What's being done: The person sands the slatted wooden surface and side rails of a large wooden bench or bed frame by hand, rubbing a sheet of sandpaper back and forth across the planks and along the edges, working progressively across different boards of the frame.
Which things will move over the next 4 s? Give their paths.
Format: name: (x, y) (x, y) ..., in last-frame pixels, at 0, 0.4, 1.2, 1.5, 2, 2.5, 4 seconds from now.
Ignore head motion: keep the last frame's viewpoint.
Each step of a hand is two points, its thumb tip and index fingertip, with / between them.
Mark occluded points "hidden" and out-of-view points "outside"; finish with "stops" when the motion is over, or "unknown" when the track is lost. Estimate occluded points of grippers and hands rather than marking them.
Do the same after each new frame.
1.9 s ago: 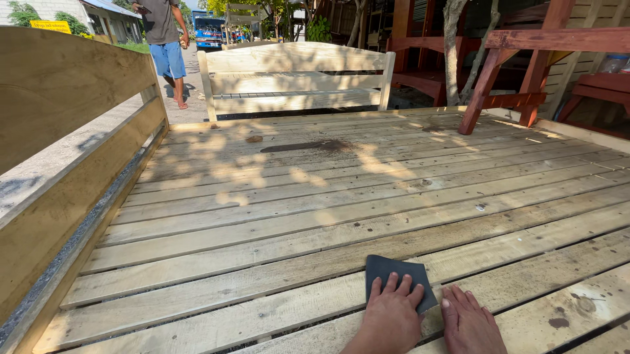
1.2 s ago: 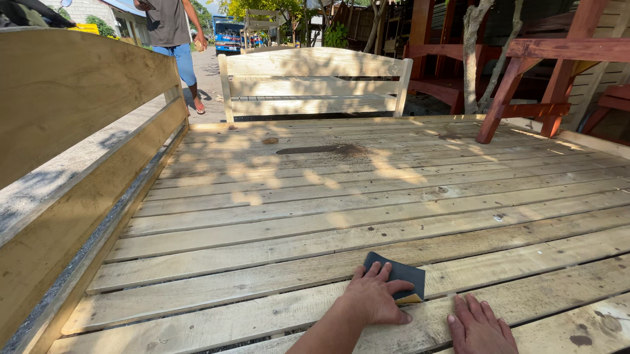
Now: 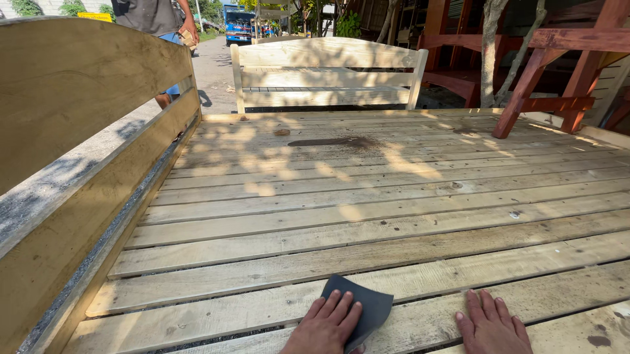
dark gray sandpaper sheet: (353, 310) (323, 342) (402, 323) (413, 318) (434, 303) (396, 317) (412, 333)
left hand: (362, 349)/(355, 307) outside/(346, 333) (422, 351)/(427, 323) outside/(436, 322) (451, 338)/(451, 300) outside/(409, 318) outside/(428, 340)
right hand: (457, 308)/(472, 283) (456, 312)/(471, 287) (469, 293)/(471, 280) (482, 290)/(474, 280) (476, 293)/(468, 285) (461, 304)/(460, 294) (516, 301)/(498, 288)

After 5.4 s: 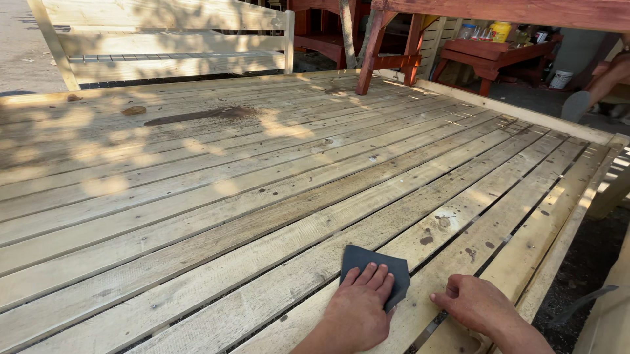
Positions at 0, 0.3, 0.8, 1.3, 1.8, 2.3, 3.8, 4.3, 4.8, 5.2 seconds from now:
dark gray sandpaper sheet: (374, 275) (386, 286) (410, 278) (456, 285) (440, 283) (407, 277) (422, 277) (456, 292) (432, 333) outside
left hand: (393, 312)/(388, 276) (402, 324)/(405, 292) (430, 313)/(435, 283) (477, 327)/(486, 290) (457, 321)/(467, 287) (429, 307)/(429, 274) (444, 318)/(444, 284) (487, 325)/(483, 307) outside/(462, 345) outside
right hand: (431, 297)/(453, 305) outside/(464, 332) (478, 284)/(478, 278) (522, 276)/(539, 264) (493, 285)/(492, 260) (475, 283)/(470, 270) (477, 241)/(478, 239) (509, 269)/(507, 261) (467, 311)/(469, 306) (453, 340)/(442, 340)

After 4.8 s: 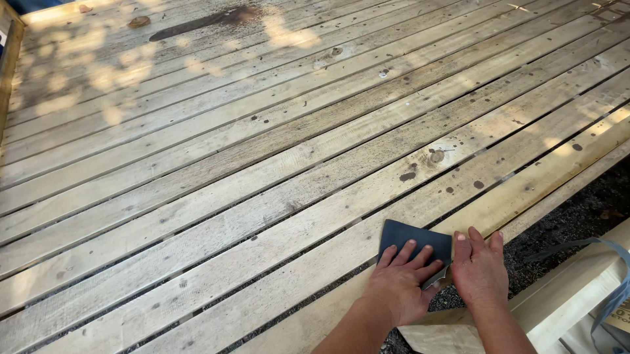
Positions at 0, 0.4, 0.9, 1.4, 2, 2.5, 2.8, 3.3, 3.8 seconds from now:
dark gray sandpaper sheet: (413, 251) (318, 320) outside (217, 332) (221, 334) (245, 318) (320, 248) (289, 265) (310, 286)
left hand: (438, 288)/(439, 263) outside/(339, 326) outside/(251, 348) (253, 352)/(249, 310) outside/(250, 305) outside/(282, 299) (335, 295)/(342, 246) (309, 306)/(314, 256) (319, 325)/(334, 286)
right hand: (459, 234)/(467, 228) (435, 258)/(431, 254) (397, 270)/(419, 259) (392, 279)/(420, 264) (390, 288)/(416, 269) (394, 291)/(418, 268) (388, 286)/(409, 262) (380, 254)/(399, 229) (388, 249)/(404, 227)

